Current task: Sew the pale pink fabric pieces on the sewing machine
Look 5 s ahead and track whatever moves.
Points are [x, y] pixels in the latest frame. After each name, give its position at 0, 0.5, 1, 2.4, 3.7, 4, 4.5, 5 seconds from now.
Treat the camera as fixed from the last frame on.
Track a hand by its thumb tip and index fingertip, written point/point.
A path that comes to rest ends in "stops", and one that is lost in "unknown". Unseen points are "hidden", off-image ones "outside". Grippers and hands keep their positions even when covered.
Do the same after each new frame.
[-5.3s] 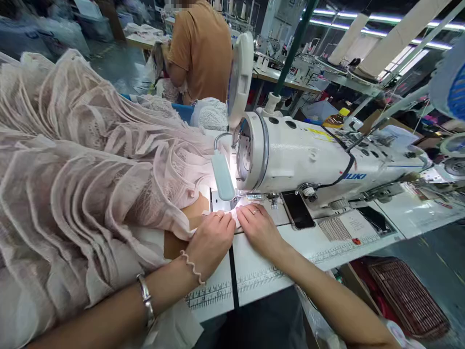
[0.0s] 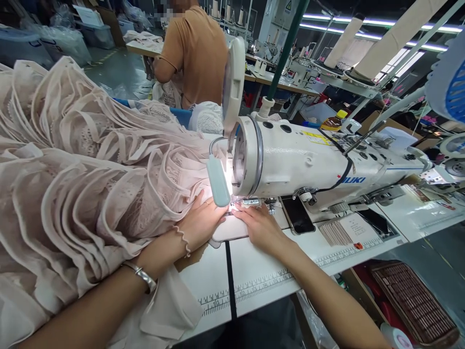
pale pink lace bra: [173, 179] [169, 182] [161, 187] [165, 186] [174, 164] [174, 164] hidden hidden
pale pink lace bra: hidden hidden hidden hidden [144, 199] [134, 197] [146, 193] [145, 189]
left hand: [222, 212]/[228, 214] [225, 210]/[229, 202] [227, 211]/[227, 202] [226, 210]/[227, 204] [198, 242]/[198, 253] [171, 307]/[168, 323] [210, 235]/[222, 227] [212, 224]/[230, 218]
right hand: [250, 222]/[233, 213] [251, 217]/[236, 211] [251, 215]/[240, 214] [250, 218]/[235, 207] [219, 258]/[220, 254] [236, 230]/[240, 235] [335, 221]/[340, 223] [365, 219]/[354, 220]

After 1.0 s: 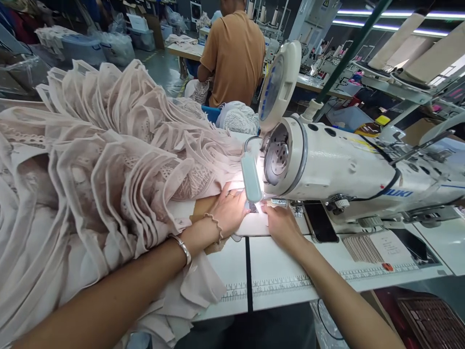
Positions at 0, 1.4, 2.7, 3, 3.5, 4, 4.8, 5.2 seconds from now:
pale pink lace bra: [198, 177] [202, 176] [209, 158] [209, 158] hidden hidden hidden hidden
small pale pink fastener tab: hidden hidden hidden hidden [367, 245] [378, 244] [263, 222] [261, 220]
left hand: [249, 208]/[249, 199] [248, 206]/[249, 201] [224, 232]/[223, 243] [196, 286]/[193, 299] [234, 228]/[243, 222] [235, 218]/[251, 215] [244, 230]/[256, 221] [243, 228]/[255, 219]
right hand: [271, 215]/[260, 212] [270, 218]/[255, 206] [240, 251]/[241, 247] [259, 227]/[262, 233] [365, 235]/[370, 238] [404, 237]/[389, 238] [275, 225]/[269, 223] [267, 217]/[264, 219]

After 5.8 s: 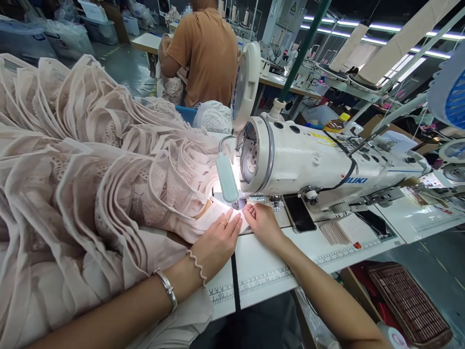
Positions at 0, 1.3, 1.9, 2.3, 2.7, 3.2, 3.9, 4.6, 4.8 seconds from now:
pale pink lace bra: [163, 194] [161, 193] [163, 190] [163, 191] [170, 186] [172, 190] [172, 191] [166, 193] [165, 194]
left hand: [229, 232]/[241, 220] [234, 225]/[243, 217] [233, 223]/[243, 215] [233, 220]/[241, 211] [229, 216]/[238, 213] [227, 213]/[227, 216] [230, 216]/[234, 217] [230, 220]/[232, 224] [223, 221]/[234, 217]
right hand: [246, 210]/[247, 218] [258, 217]/[236, 208] [255, 214]/[237, 207] [256, 214]/[237, 206] [255, 213]/[239, 208] [258, 217]/[239, 211] [257, 213]/[243, 214] [253, 220]/[239, 222] [253, 221]/[239, 225]

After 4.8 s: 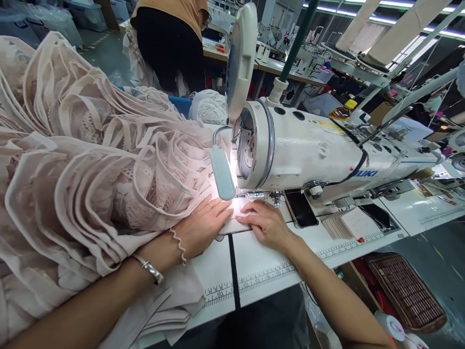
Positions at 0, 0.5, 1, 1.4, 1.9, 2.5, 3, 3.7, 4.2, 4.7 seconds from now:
pale pink lace bra: [158, 191] [161, 186] [161, 184] [163, 183] [168, 179] [156, 183] [152, 182] [154, 183] [154, 183] [160, 166]
left hand: [221, 218]/[232, 213] [217, 214]/[232, 212] [224, 208]/[230, 209] [226, 205]/[232, 201] [228, 205]/[227, 210] [231, 204]/[230, 199] [230, 204]/[232, 197] [229, 204]/[229, 196] [229, 202]/[228, 196] [215, 199]/[221, 203]
right hand: [252, 217]/[238, 221] [252, 216]/[237, 217] [252, 214]/[235, 207] [254, 212]/[234, 203] [252, 209]/[240, 200] [258, 211]/[239, 203] [257, 213]/[237, 202] [256, 213]/[239, 201] [253, 211]/[238, 200] [255, 205]/[244, 202]

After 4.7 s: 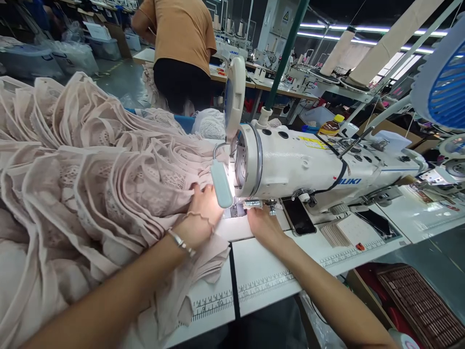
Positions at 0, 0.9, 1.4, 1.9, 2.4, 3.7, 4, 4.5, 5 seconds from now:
pale pink lace bra: [167, 178] [177, 173] hidden hidden hidden hidden hidden hidden hidden
pale pink lace bra: hidden [138, 203] [143, 195] [149, 187] [163, 190] [163, 197] [163, 197] [167, 196] [167, 190]
small pale pink fastener tab: hidden hidden [343, 232] [342, 232] [250, 237] [241, 220] [237, 221] [242, 217] [242, 216]
left hand: [215, 208]/[221, 212] [212, 262]/[231, 250] [221, 234]/[228, 231] [215, 224]/[233, 219] [232, 244]/[243, 233] [230, 235]/[240, 223] [227, 228]/[234, 223] [232, 232]/[243, 222] [231, 228]/[242, 220]
right hand: [254, 214]/[244, 211] [238, 244]/[240, 240] [352, 228]/[352, 229] [346, 228]/[349, 230] [260, 232]/[258, 235] [244, 216]/[242, 220] [243, 224]/[235, 218] [255, 219]/[237, 212] [255, 219]/[236, 212]

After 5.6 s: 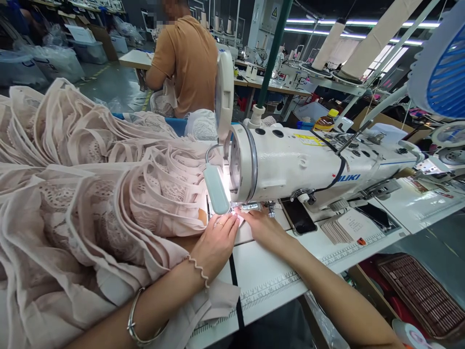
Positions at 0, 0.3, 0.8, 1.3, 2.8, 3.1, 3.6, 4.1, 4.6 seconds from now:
left hand: [227, 231]/[239, 221] [227, 229]/[238, 219] [221, 220]/[225, 222] [219, 222]/[229, 216] [216, 229]/[230, 224] [218, 226]/[230, 222] [225, 225]/[230, 218] [227, 224]/[225, 219] [223, 213]/[225, 212]
right hand: [253, 220]/[234, 216] [254, 220]/[234, 216] [254, 223]/[237, 223] [254, 220]/[238, 217] [252, 229]/[236, 232] [251, 228]/[235, 229] [253, 227]/[233, 219] [254, 224]/[234, 215] [252, 219]/[241, 216]

